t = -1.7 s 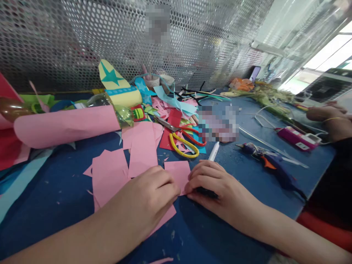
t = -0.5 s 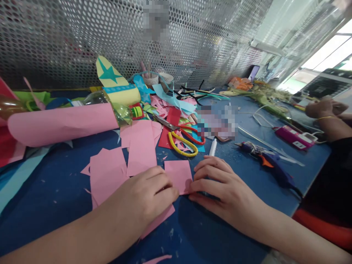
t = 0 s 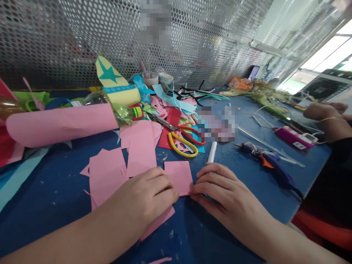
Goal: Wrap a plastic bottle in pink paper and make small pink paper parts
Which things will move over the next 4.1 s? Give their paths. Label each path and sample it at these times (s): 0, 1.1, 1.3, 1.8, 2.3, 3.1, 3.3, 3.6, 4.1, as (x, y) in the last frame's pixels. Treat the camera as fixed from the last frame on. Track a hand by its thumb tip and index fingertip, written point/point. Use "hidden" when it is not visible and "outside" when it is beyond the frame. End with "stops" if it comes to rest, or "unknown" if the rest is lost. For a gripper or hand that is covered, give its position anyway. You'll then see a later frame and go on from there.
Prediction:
left hand: (174, 197)/(178, 204) (172, 194)/(177, 201) (170, 194)/(175, 201) (173, 194)/(175, 200) (171, 191)/(173, 199) (167, 188)/(173, 199) (163, 186)/(173, 196) (170, 190)/(178, 196) (176, 189)/(176, 198)
right hand: (192, 195)/(189, 194) (192, 194)/(188, 195) (190, 191)/(187, 193) (189, 193)/(185, 200) (187, 191)/(185, 196) stops

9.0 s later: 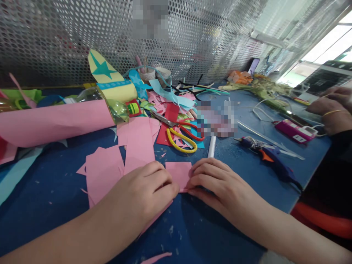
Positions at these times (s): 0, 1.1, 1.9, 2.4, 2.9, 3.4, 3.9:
left hand: (169, 188)/(177, 195) (170, 189)/(175, 194) (169, 186)/(176, 191) (172, 185)/(176, 193) (168, 184)/(175, 190) (173, 181)/(175, 192) (172, 180)/(175, 191)

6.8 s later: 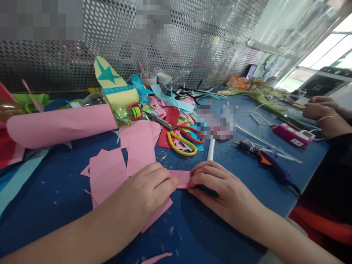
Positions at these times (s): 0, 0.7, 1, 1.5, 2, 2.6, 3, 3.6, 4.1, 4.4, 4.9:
left hand: (168, 184)/(173, 196) (165, 183)/(173, 196) (166, 184)/(173, 191) (166, 179)/(174, 192) (163, 180)/(172, 190) (168, 179)/(176, 189) (171, 179)/(175, 186) (167, 181)/(173, 189) (168, 181)/(174, 187) (171, 180)/(174, 185) (168, 178)/(174, 184)
right hand: (190, 188)/(188, 191) (190, 186)/(189, 188) (191, 185)/(188, 187) (190, 182)/(188, 185) (189, 183)/(187, 184) (189, 181)/(187, 184) (189, 181)/(187, 182) stops

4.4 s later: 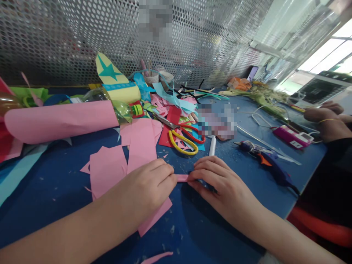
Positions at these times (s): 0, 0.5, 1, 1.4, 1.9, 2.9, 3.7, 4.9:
small pink paper piece: (181, 178) (182, 177) (182, 177) (188, 173) (180, 162) (182, 180) (179, 154) (185, 178)
left hand: (173, 179)/(175, 184) (169, 177)/(175, 183) (171, 176)/(175, 185) (182, 172)/(177, 179) (169, 165)/(173, 165) (154, 195)/(172, 187) (185, 155)/(187, 165) (196, 172)/(188, 164)
right hand: (190, 181)/(187, 183) (190, 180)/(186, 182) (188, 179)/(185, 181) (193, 171)/(192, 176) (183, 164)/(183, 167) (179, 193)/(177, 197) (178, 169)/(174, 174) unknown

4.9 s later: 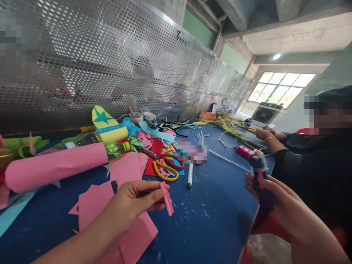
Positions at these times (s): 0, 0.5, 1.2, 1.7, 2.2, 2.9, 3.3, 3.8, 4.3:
dark blue hot glue gun: hidden hidden (209, 218) (205, 219) (201, 217) (200, 214) (200, 214) (199, 212) (198, 211)
left hand: (172, 192)/(170, 188) (171, 193)/(170, 192) (170, 195)/(171, 194) (170, 195)/(171, 196) (168, 193)/(170, 194) (168, 191)/(170, 190) (167, 191)/(169, 187) (167, 190)/(169, 187) (166, 188)/(169, 187)

